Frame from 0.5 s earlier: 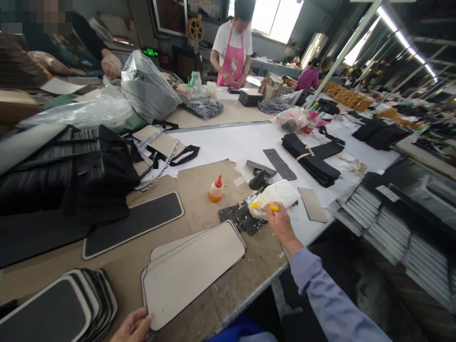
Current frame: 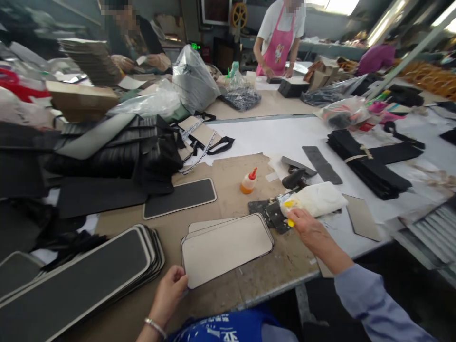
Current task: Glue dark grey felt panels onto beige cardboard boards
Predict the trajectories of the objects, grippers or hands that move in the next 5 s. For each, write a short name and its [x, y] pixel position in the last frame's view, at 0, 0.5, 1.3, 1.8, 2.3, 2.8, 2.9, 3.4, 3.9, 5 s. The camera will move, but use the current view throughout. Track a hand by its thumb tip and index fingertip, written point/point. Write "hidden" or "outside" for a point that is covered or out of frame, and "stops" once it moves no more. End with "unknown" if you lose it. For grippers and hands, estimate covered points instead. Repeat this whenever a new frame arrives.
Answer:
yellow-handled glue brush: [291, 219] [328, 231] [208, 240] [218, 237] [265, 228] [252, 251] [232, 262] [203, 259] [230, 271] [266, 240]
beige cardboard board: [227, 249] [226, 246] [218, 249] [210, 250] [220, 250] [220, 250] [218, 250] [216, 247] [217, 249] [220, 247]
right hand: [290, 220]/[284, 218] [322, 226]/[320, 230] [209, 234]/[212, 236] [222, 230]/[223, 231] [262, 226]/[260, 226] [249, 250]/[246, 243] [230, 261]/[226, 253] [207, 258]/[206, 256] [228, 274]/[225, 264] [264, 245]/[262, 239]

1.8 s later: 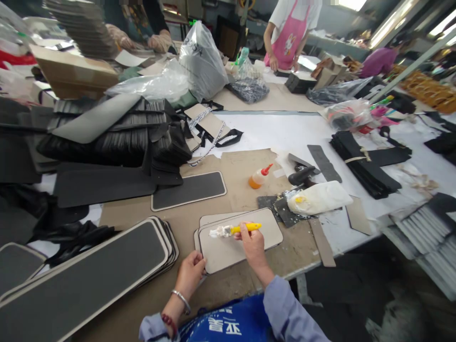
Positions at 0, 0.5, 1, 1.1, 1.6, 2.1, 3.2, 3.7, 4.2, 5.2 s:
yellow-handled glue brush: [236, 230] [281, 222] [270, 244] [251, 254] [224, 251] [252, 262] [283, 234] [263, 241] [241, 239] [292, 240]
beige cardboard board: [229, 242] [246, 244] [243, 245] [240, 246] [231, 244] [235, 245] [242, 243] [245, 245] [243, 242] [248, 245]
right hand: [241, 223]/[240, 224] [279, 221]/[275, 221] [268, 243]/[263, 236] [249, 253]/[245, 246] [229, 250]/[225, 248] [250, 265]/[246, 256] [282, 238]/[279, 233] [262, 238]/[258, 233] [239, 239]/[234, 236] [293, 240]/[288, 235]

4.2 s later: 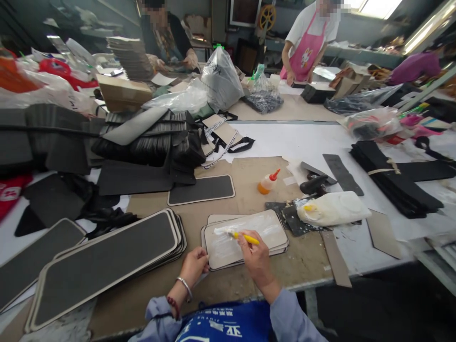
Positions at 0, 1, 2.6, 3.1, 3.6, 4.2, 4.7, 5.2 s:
yellow-handled glue brush: [243, 237] [297, 246] [160, 187] [159, 187] [180, 202] [281, 258] [289, 249] [280, 231]
beige cardboard board: [244, 237] [254, 243] hidden hidden [250, 234] stops
dark grey felt panel: [134, 178] [134, 178] [124, 176] [115, 178] [92, 187] [226, 243] [247, 253] [246, 238]
right hand: [242, 237]/[237, 234] [297, 246]/[293, 241] [165, 189]/[164, 185] [165, 185]/[164, 189] [181, 196]/[173, 190] [269, 251]/[263, 250] [282, 248]/[283, 250] [275, 234]/[279, 235]

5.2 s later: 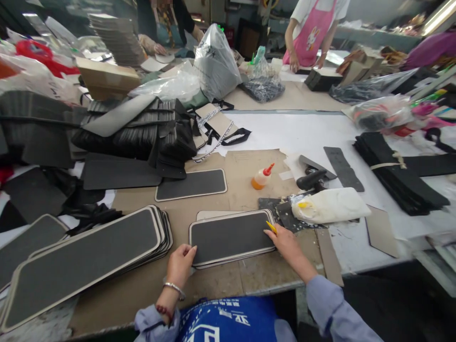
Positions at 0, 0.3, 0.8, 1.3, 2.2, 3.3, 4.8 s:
left hand: [197, 246]/[192, 257] [198, 246]/[192, 255] [197, 246]/[192, 254] [196, 245]/[191, 253] [194, 246]/[190, 248] [194, 248]/[192, 254] unknown

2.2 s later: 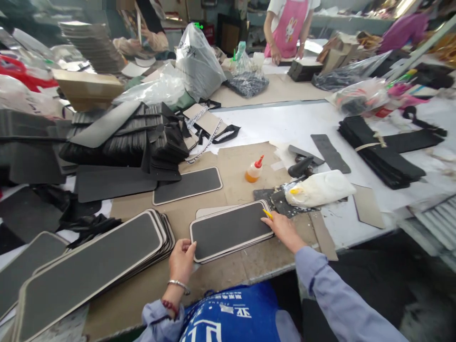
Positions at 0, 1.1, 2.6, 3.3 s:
yellow-handled glue brush: [269, 216] [274, 215] [271, 216] [287, 223]
dark grey felt panel: [230, 231] [228, 233] [231, 231] [239, 235]
right hand: [264, 219]/[271, 219] [270, 216]/[273, 218] [263, 221]/[268, 227] [274, 228]/[280, 233]

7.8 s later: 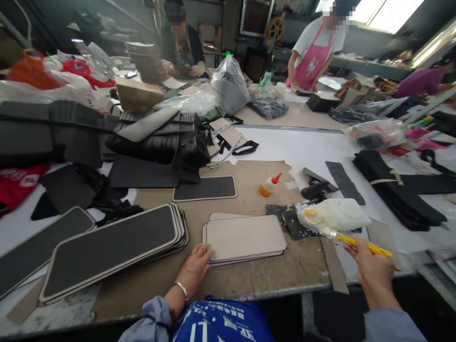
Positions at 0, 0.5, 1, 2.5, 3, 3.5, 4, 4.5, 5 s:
yellow-handled glue brush: [355, 242] [238, 233] [246, 229] [217, 255] [228, 244] [234, 234] [286, 243] [231, 268] [222, 259]
beige cardboard board: [246, 237] [241, 237] stops
left hand: [206, 263]/[214, 252] [204, 262]/[212, 252] [204, 261]/[212, 253] [203, 247]/[203, 249] [202, 250]/[202, 251] [203, 250]/[203, 250] [204, 251]/[204, 251] stops
right hand: [352, 239]/[353, 241] [241, 229]/[240, 230] [245, 225]/[246, 227] [217, 257]/[214, 252] [228, 245]/[227, 242] [240, 233]/[238, 230] [284, 243]/[283, 238] [228, 271]/[225, 259] [226, 262]/[222, 254]

